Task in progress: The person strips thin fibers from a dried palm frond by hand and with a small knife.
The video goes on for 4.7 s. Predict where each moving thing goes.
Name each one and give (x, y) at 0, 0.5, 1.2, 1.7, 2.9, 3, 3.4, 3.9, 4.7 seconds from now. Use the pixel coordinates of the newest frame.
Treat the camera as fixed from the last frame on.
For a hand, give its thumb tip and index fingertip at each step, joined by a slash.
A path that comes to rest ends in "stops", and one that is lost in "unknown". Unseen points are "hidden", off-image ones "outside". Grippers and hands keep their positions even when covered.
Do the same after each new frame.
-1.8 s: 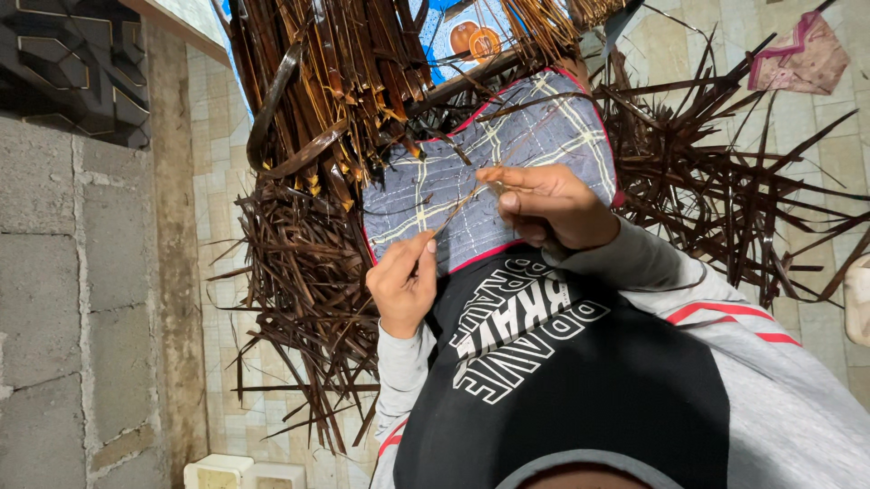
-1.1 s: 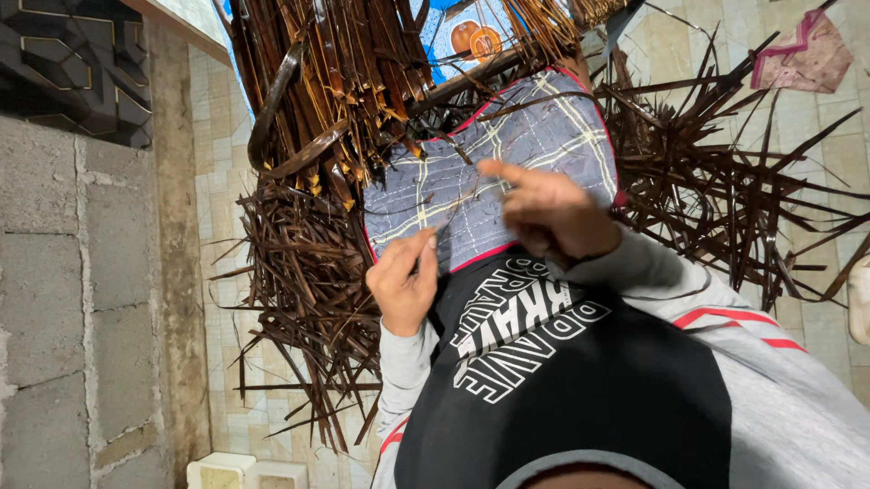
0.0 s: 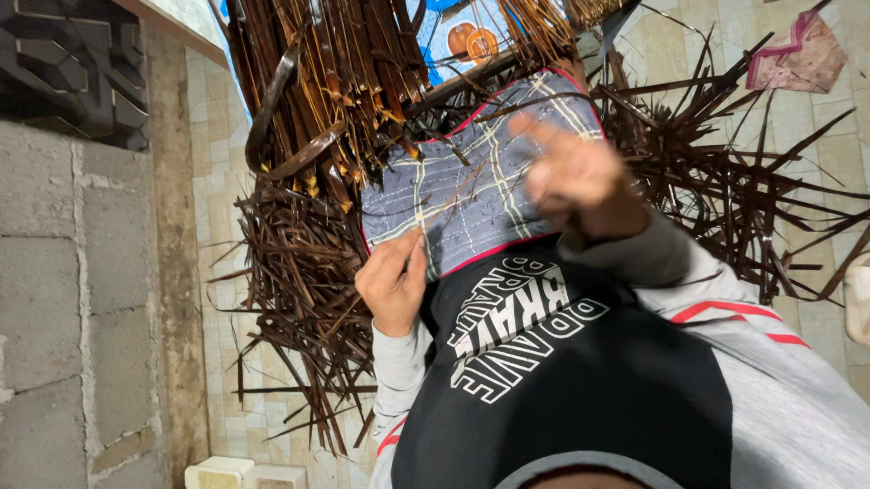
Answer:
thin palm leaf rib: (446, 213) (443, 217) (411, 231) (432, 227) (421, 231) (421, 230) (422, 236) (385, 242) (421, 236)
small knife: (555, 194) (530, 201) (608, 137) (526, 221) (529, 222) (524, 224) (524, 214) (599, 164) (515, 234)
left hand: (420, 237)/(421, 232) (423, 237)/(427, 230) (413, 244)/(408, 236) (423, 237)/(425, 231) (408, 240)/(411, 235) (410, 239)/(413, 234) (409, 242)/(413, 239) (382, 250)/(379, 248) (415, 241)/(419, 236)
right hand: (552, 160)/(532, 112) (525, 175)/(500, 143) (612, 86)/(603, 49) (515, 195)/(488, 158) (522, 202)/(487, 163) (513, 199)/(481, 170) (517, 185)/(489, 164) (606, 98)/(591, 71) (500, 206)/(470, 177)

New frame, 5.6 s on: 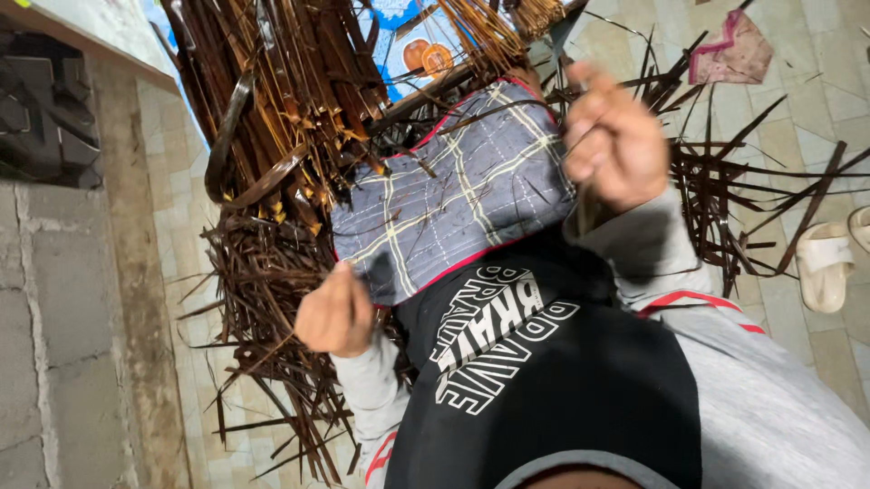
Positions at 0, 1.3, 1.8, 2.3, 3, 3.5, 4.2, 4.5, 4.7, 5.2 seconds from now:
thin palm leaf rib: (353, 261) (301, 439) (221, 312) (374, 225) (406, 186) (447, 146) (460, 131) (465, 128) (466, 140) (445, 126)
small knife: (578, 163) (466, 275) (439, 244) (480, 179) (466, 196) (456, 247) (463, 247) (484, 235) (469, 255) (486, 238)
left hand: (350, 268)/(346, 267) outside (216, 327)/(200, 315) (344, 272)/(360, 254) (383, 219)/(381, 210) (401, 228)/(405, 221) (407, 236)/(409, 226) stops
right hand: (585, 105)/(570, 79) (457, 268)/(437, 265) (441, 253)/(401, 214) (444, 165)/(437, 143) (443, 184)/(438, 155) (433, 232)/(411, 202) (448, 222)/(416, 200) (454, 210)/(419, 184) (451, 225)/(415, 200) (453, 209)/(418, 183)

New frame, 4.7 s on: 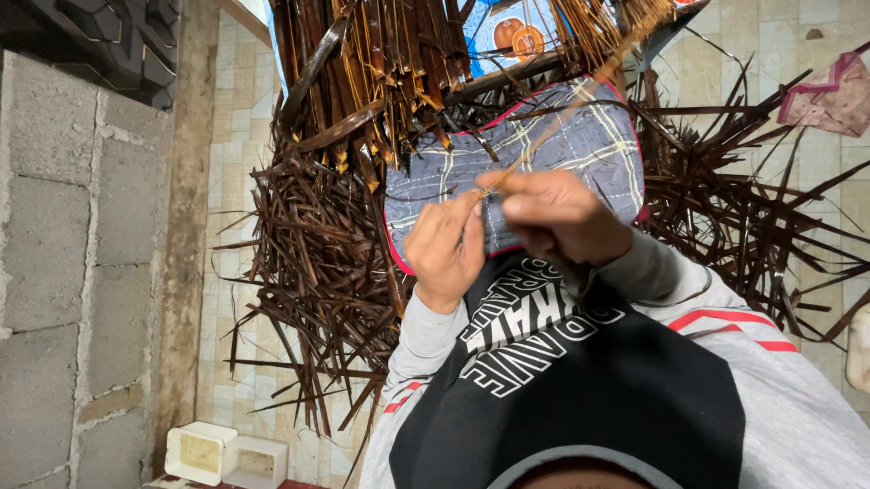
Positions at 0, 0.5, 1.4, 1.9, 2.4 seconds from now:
thin palm leaf rib: (560, 120) (542, 102) (560, 99) (551, 94) (565, 98)
small knife: (533, 235) (554, 222) (538, 236) (555, 226) (539, 229)
right hand: (522, 202)/(492, 171) (528, 187)/(499, 155) (516, 200)/(490, 168) (525, 186)/(500, 150) (514, 199)/(489, 167)

